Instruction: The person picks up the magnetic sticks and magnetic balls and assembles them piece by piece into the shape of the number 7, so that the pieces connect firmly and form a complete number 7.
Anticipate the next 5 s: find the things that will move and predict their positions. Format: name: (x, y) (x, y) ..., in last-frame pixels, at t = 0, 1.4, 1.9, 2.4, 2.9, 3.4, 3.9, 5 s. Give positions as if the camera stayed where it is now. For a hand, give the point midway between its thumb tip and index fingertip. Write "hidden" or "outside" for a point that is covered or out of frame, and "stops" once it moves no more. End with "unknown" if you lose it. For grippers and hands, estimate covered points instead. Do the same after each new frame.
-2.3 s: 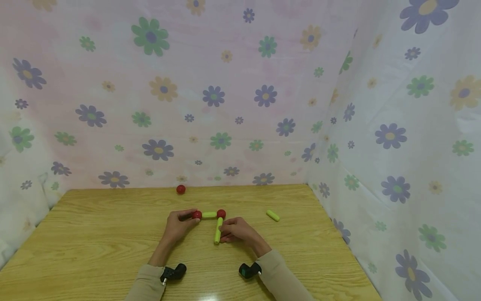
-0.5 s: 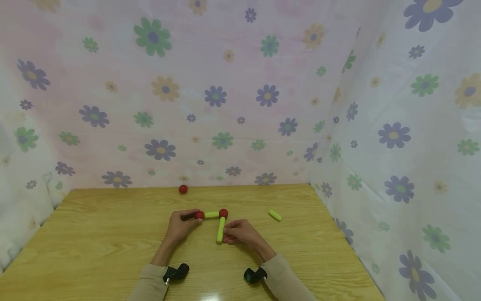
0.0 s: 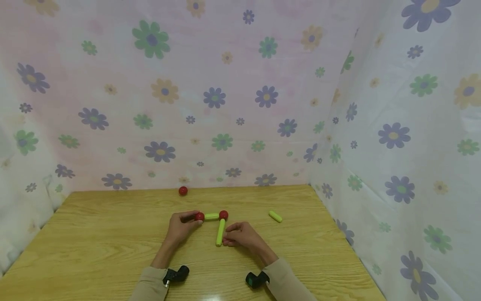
short yellow-green magnetic stick: (276, 217) (276, 217) (276, 217) (276, 217) (276, 217) (274, 214) (275, 217) (267, 228)
right hand: (228, 234) (239, 230) (254, 216) (270, 208) (278, 212) (279, 215) (279, 217) (271, 228)

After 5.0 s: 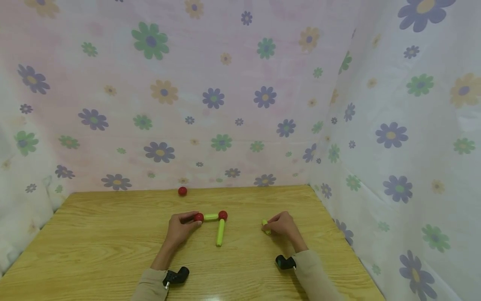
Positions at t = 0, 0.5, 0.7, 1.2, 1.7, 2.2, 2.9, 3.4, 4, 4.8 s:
short yellow-green magnetic stick: (266, 227) (255, 232) (252, 235) (243, 244) (227, 259) (220, 260) (219, 253) stops
right hand: (270, 228) (258, 232) (256, 235) (247, 244) (231, 259) (223, 258) (222, 253) (221, 253) (223, 255) (224, 250)

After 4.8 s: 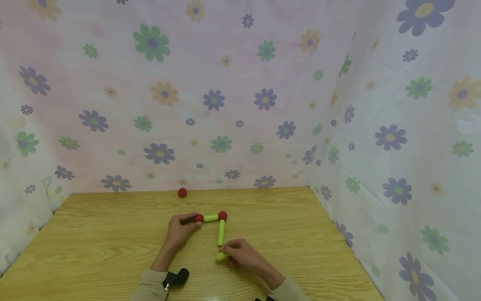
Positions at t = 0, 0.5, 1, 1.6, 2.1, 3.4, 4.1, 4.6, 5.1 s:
short yellow-green magnetic stick: (222, 256) (221, 257) (222, 257) (219, 261) (219, 259) (219, 254) (218, 251) (219, 248) (219, 246)
left hand: (203, 219) (203, 219) (204, 219) (203, 219) (203, 219) (203, 218) (200, 217) (198, 217) (188, 210)

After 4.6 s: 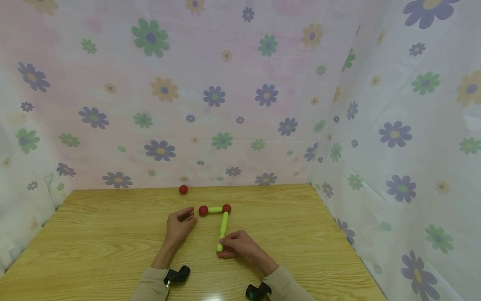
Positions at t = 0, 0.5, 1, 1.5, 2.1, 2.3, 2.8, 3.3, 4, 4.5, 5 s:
red magnetic ball: (183, 190) (183, 190) (183, 190) (183, 190) (183, 190) (183, 190) (183, 193) (179, 197) (178, 203) (179, 213) (182, 220)
left hand: (199, 214) (189, 207) (169, 195) (169, 187) (181, 180) (187, 182) (187, 192) (184, 196) (182, 201) (183, 212) (187, 220)

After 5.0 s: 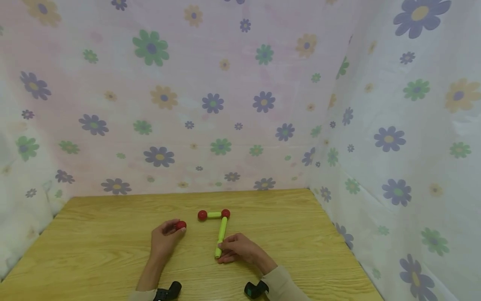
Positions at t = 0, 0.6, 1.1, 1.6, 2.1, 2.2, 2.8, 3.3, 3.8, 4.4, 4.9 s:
short yellow-green magnetic stick: (219, 250) (218, 247) (218, 243) (218, 242) stops
red magnetic ball: (181, 226) (183, 231) (195, 239) (202, 246) (206, 247) (208, 248) (213, 252) stops
left hand: (186, 226) (189, 231) (200, 238) (207, 245) (210, 247) (213, 249) (218, 251) (220, 252) (219, 253) (218, 253) (214, 253)

